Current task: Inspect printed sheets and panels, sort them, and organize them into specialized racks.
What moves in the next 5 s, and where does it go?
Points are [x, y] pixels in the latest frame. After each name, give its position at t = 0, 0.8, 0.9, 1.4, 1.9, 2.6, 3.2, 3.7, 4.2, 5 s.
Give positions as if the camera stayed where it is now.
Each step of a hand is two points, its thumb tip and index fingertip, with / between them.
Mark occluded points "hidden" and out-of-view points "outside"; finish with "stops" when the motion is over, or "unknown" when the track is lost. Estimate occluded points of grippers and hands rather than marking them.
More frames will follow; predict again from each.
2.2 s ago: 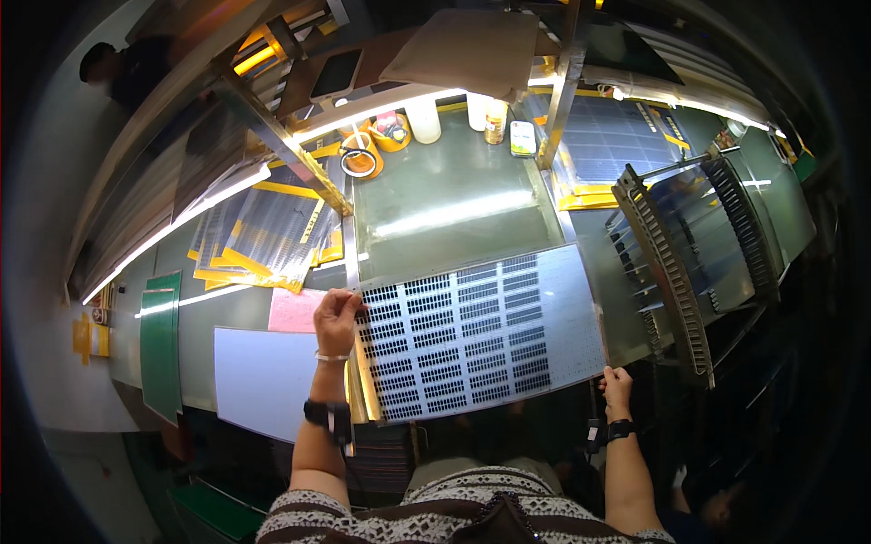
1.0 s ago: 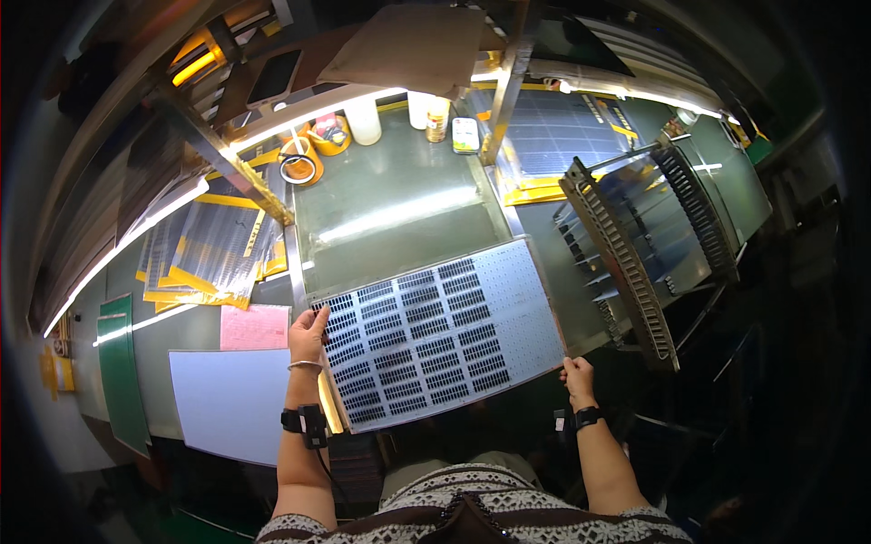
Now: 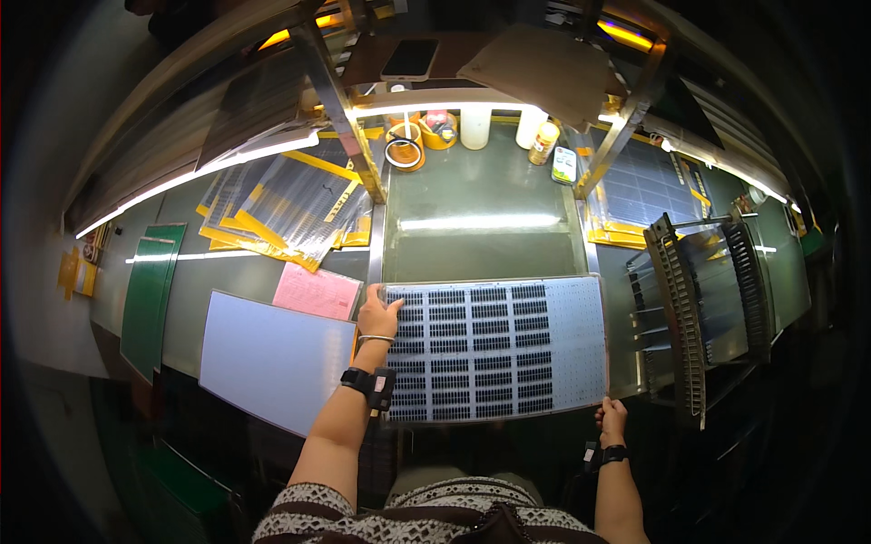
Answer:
pale blue panel: [493, 350] [493, 350] [493, 350] [493, 350] [493, 350] [498, 350] [491, 369] [484, 370] [502, 362] [420, 500]
pale blue panel: [272, 360] [272, 360] [272, 360] [272, 360] [272, 360] [272, 360] [272, 360] [272, 360] [272, 360] [274, 379]
left hand: [400, 303]/[381, 289] [401, 303]/[391, 282] [397, 306]/[385, 285] [404, 312]/[387, 286] [389, 373]/[365, 356] [385, 404]/[393, 409] [350, 400]/[368, 399] [424, 418]/[437, 414] [424, 402]/[432, 404] [326, 429]/[335, 424]
right hand: [606, 396]/[603, 406] [605, 397]/[613, 394] [597, 375]/[605, 354] [592, 295]/[594, 275] [602, 421]/[609, 396] [587, 406]/[581, 384] [594, 384]/[583, 373] [559, 306]/[557, 289] [585, 447]/[581, 444] [383, 378]/[377, 375]

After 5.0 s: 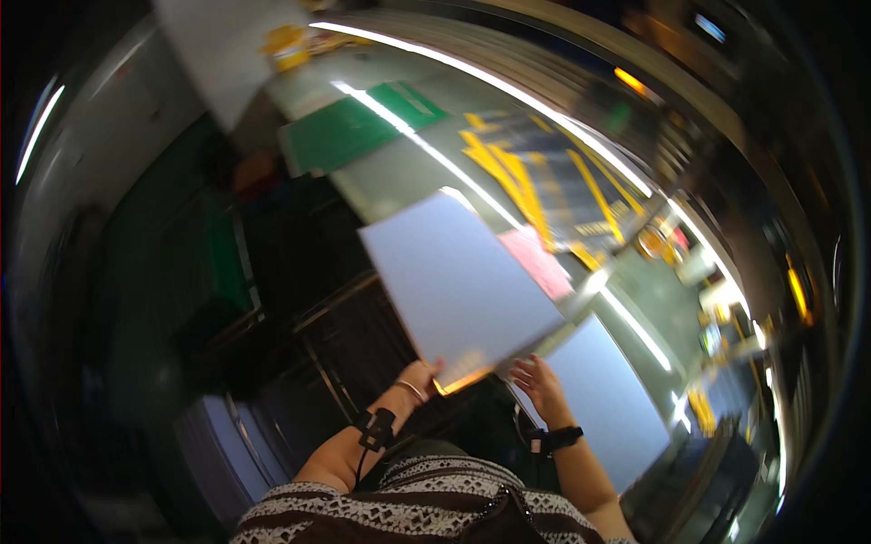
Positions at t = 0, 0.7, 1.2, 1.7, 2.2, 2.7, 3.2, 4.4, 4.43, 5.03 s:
pale blue panel: [456, 288] [455, 294] [466, 304] [467, 306] [355, 376] [275, 437] [312, 402] [334, 375] [335, 373] hidden
transparent film with fine gray printed pattern: hidden [451, 298] [463, 309] [469, 307] [369, 354] [570, 229] [599, 337] [598, 340] [599, 341] [559, 394]
left hand: [439, 357]/[444, 359] [451, 310]/[485, 312] [459, 328]/[486, 319] [464, 328]/[470, 323] [362, 429]/[371, 429] [300, 461]/[303, 462] [337, 430]/[337, 428] [358, 401]/[358, 406] [358, 399]/[359, 404] [432, 314]/[473, 344]
right hand: [538, 363]/[526, 357] [498, 386]/[473, 371] [493, 410]/[478, 393] [512, 387]/[514, 385] [485, 386]/[486, 391] [680, 274]/[671, 257] [677, 310]/[672, 303] [682, 345]/[677, 337] [683, 346]/[678, 338] [628, 484]/[623, 478]

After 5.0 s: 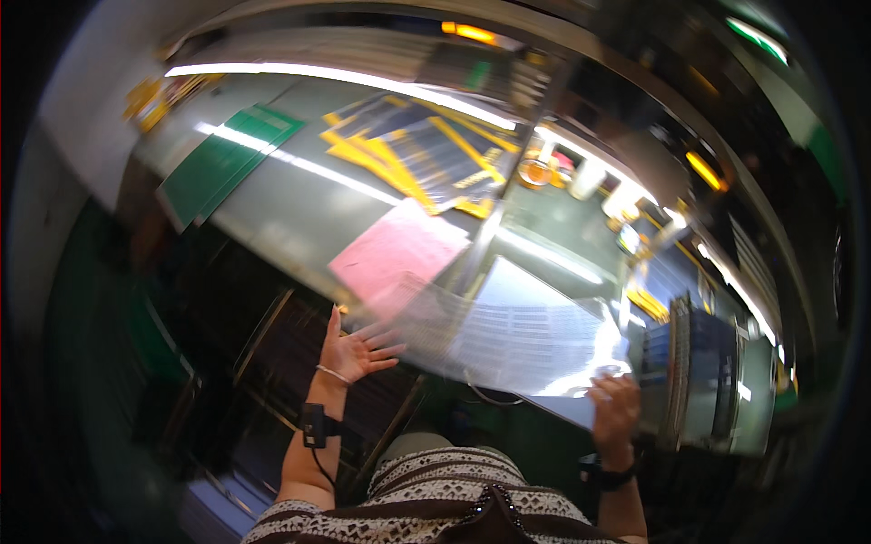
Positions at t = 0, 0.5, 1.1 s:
transparent film with fine gray printed pattern: [490, 340] [517, 359] [552, 351]
left hand: [338, 312]/[389, 325] [400, 349]/[401, 349] [482, 291]/[481, 293]
right hand: [602, 396]/[594, 393] [559, 447]/[563, 446] [586, 437]/[589, 439]

